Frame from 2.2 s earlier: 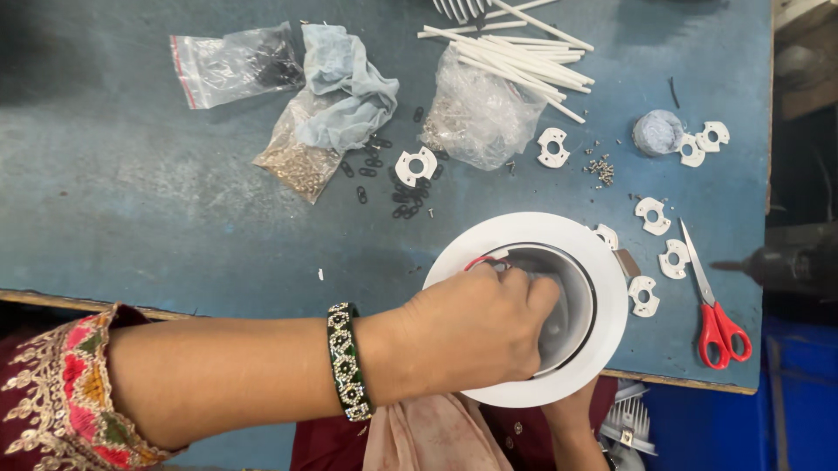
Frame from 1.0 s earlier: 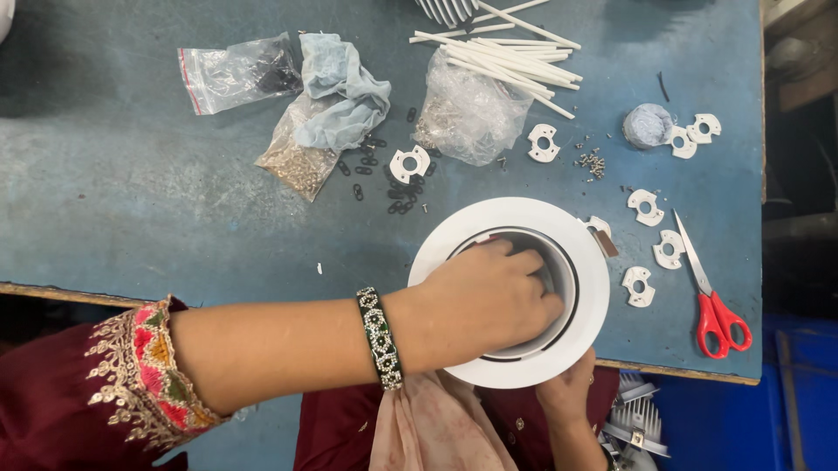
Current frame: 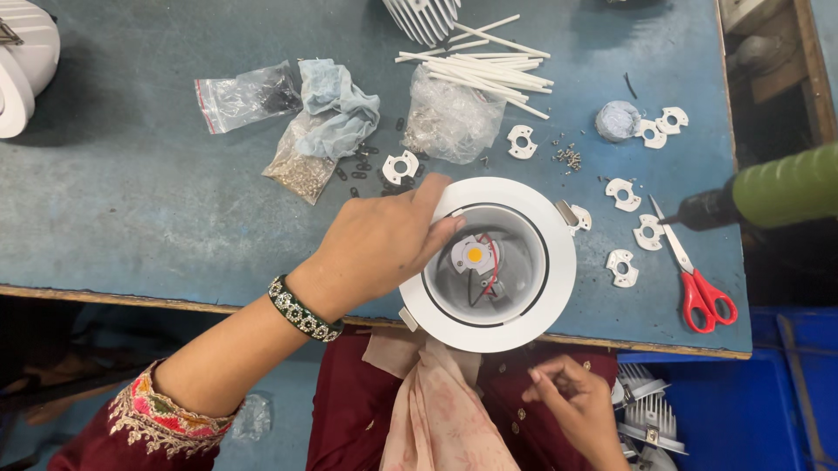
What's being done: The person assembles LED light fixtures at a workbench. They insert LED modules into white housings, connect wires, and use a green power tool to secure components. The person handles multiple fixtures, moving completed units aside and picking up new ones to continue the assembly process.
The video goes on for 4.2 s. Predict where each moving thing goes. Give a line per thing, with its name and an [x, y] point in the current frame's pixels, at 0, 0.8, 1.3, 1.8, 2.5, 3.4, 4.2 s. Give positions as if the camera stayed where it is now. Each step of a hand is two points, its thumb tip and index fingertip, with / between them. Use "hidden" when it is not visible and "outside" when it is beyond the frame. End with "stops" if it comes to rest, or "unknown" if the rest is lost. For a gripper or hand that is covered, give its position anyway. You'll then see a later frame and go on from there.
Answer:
left hand: [458, 223]/[437, 193] [455, 219]/[434, 191] [456, 222]/[435, 194] [451, 219]/[432, 191] [456, 221]/[434, 192] [483, 275]/[494, 267] [483, 277]/[482, 272]
right hand: [538, 379]/[536, 379] [502, 339]/[489, 347] [565, 431]/[560, 442] [565, 373]/[562, 360] [558, 397]/[559, 389] [524, 329]/[520, 312] [513, 323]/[510, 304]

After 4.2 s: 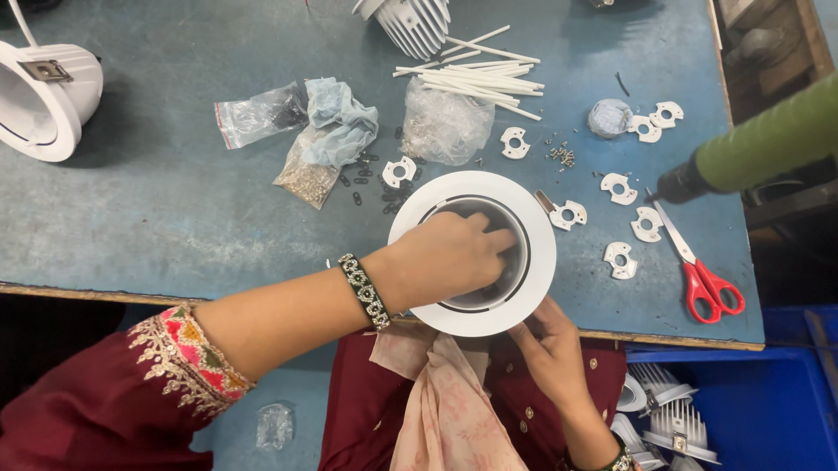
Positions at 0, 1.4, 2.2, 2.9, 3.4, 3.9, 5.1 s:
white downlight housing with yellow LED module: [471, 254] [479, 249] [448, 239] stops
white finned downlight housing with loose wires: [411, 22] [411, 22] [411, 22] [411, 22] [411, 22] outside outside
left hand: [474, 272]/[473, 267] [435, 232]/[427, 191] [332, 239]/[339, 208] [407, 283]/[397, 279] [411, 288]/[400, 285] [406, 300]/[400, 274] [396, 297]/[397, 272]
right hand: [510, 319]/[506, 301] [459, 315]/[492, 261] [544, 180]/[546, 157] [457, 65]/[469, 23] [439, 26]/outside [438, 4]/outside [494, 1]/outside

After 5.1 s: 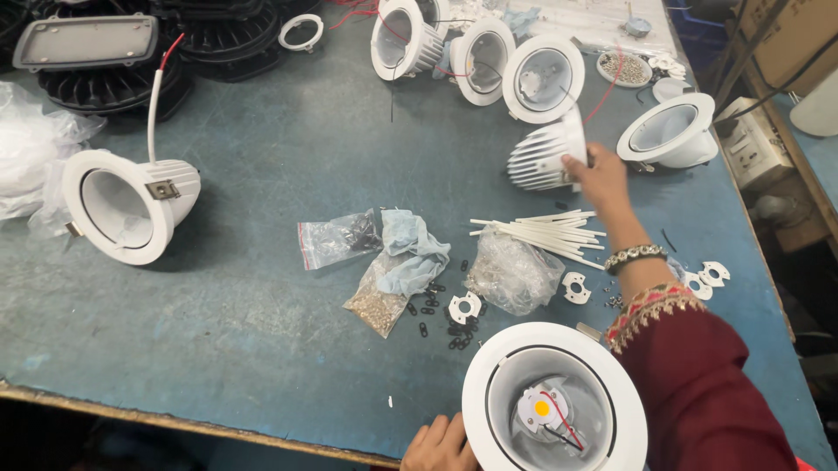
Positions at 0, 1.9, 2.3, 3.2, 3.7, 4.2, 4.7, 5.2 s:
white finned downlight housing with loose wires: [550, 153] [361, 211] stops
white wire sleeve tube: hidden hidden hidden [710, 462] outside outside outside outside
right hand: [563, 160]/[570, 151] [517, 167]/[533, 134] [537, 235]/[535, 220] outside/[699, 460] outside outside outside outside

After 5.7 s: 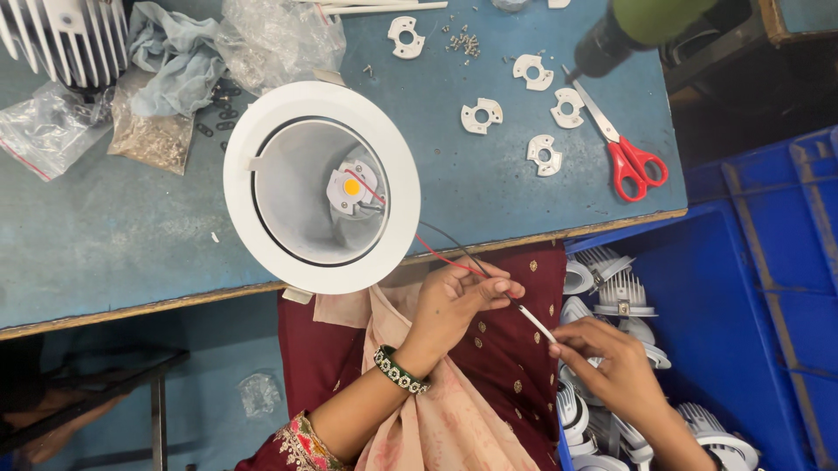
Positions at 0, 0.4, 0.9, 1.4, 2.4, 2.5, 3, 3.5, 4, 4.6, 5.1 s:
white downlight housing with yellow LED module: [321, 187] [321, 187] [321, 187] [321, 187] [321, 187] [321, 187] [340, 206] [326, 198] [335, 200] [370, 222] [386, 224]
white wire sleeve tube: [541, 328] [533, 327] [530, 324] [506, 265] [429, 277] [425, 280] hidden hidden hidden hidden hidden
left hand: [500, 282]/[504, 278] [501, 287]/[505, 281] [510, 301]/[507, 296] [452, 269]/[462, 247] [361, 424]/[315, 393] [392, 376]/[339, 325] [383, 307]/[375, 288] [386, 302]/[370, 286] [361, 303]/[356, 281] [335, 320]/[336, 297] [339, 318]/[341, 300]
right hand: [555, 349]/[554, 338] [550, 349]/[547, 337] [546, 341]/[546, 326] [507, 290]/[505, 279] [440, 291]/[441, 271] [433, 288]/[433, 272] [433, 265]/[435, 254] [422, 257]/[417, 254] [436, 263]/[438, 254] [463, 264]/[461, 254] [475, 273]/[473, 255]

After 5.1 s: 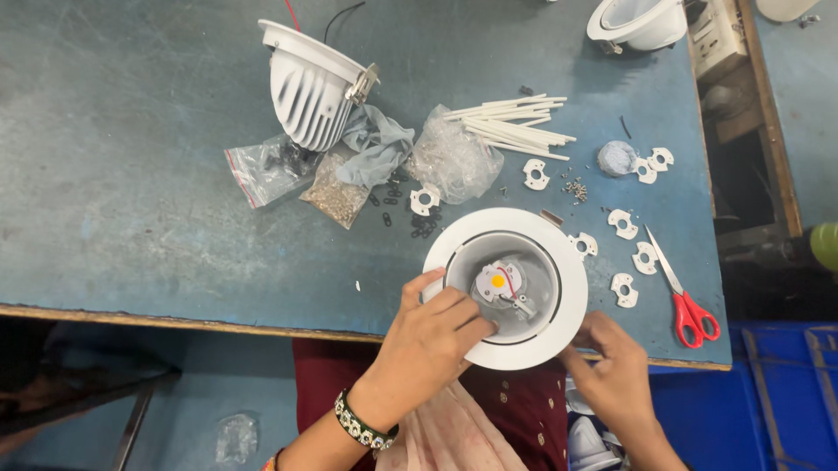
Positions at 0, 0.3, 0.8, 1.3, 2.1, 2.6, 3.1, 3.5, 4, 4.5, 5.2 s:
white downlight housing with yellow LED module: [504, 288] [507, 289] [509, 297] [507, 293] [506, 285] [510, 284] [512, 287] [510, 285] [515, 279] [526, 291] [522, 295]
left hand: [475, 348]/[490, 332] [479, 352]/[489, 336] [478, 357]/[490, 347] [506, 289]/[511, 280] [512, 276]/[508, 267] [505, 296]/[505, 286] [498, 308]/[497, 298] [508, 307]/[498, 299] [497, 306]/[508, 300] [518, 317]/[508, 310] [530, 311]/[530, 305]
right hand: [565, 344]/[565, 329] [570, 337]/[559, 336] [559, 348]/[559, 318] [542, 347]/[567, 292] [530, 324]/[557, 271] [536, 322]/[566, 267] [530, 325]/[568, 269] [532, 322]/[566, 266] [534, 314]/[560, 265] [535, 316]/[563, 270] [521, 331]/[549, 286]

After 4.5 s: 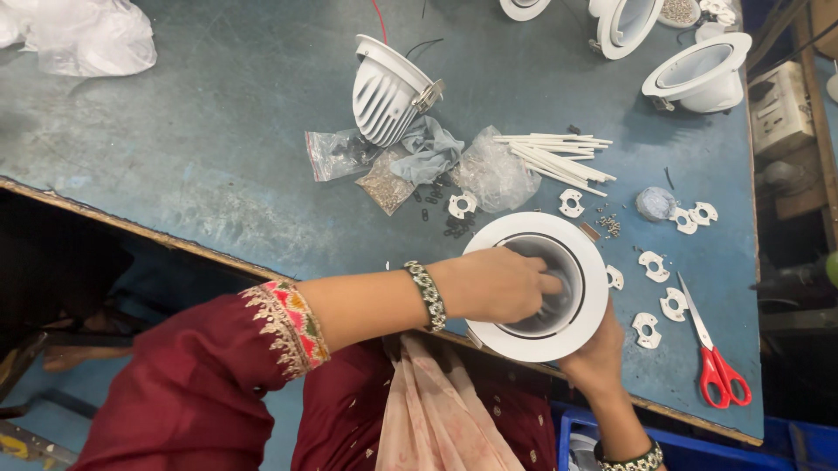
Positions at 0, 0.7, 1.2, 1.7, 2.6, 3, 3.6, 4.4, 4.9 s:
white downlight housing with yellow LED module: [534, 287] [531, 291] [527, 280] [527, 282] [530, 278] [530, 278] [523, 283] [578, 282] [578, 282]
left hand: [523, 311]/[515, 305] [536, 308]/[536, 303] [519, 290]/[522, 290] [529, 292]/[531, 286] [429, 214]/[420, 202] [433, 220]/[429, 209] [427, 244]/[426, 230] [447, 247]/[448, 233] [463, 249]/[458, 239]
right hand: [542, 322]/[576, 281] [526, 335]/[560, 296] [528, 324]/[563, 283] [519, 331]/[563, 281] [554, 448]/[543, 418] [602, 338]/[596, 328] [550, 326]/[563, 284] [566, 367]/[578, 342] [463, 351]/[464, 325]

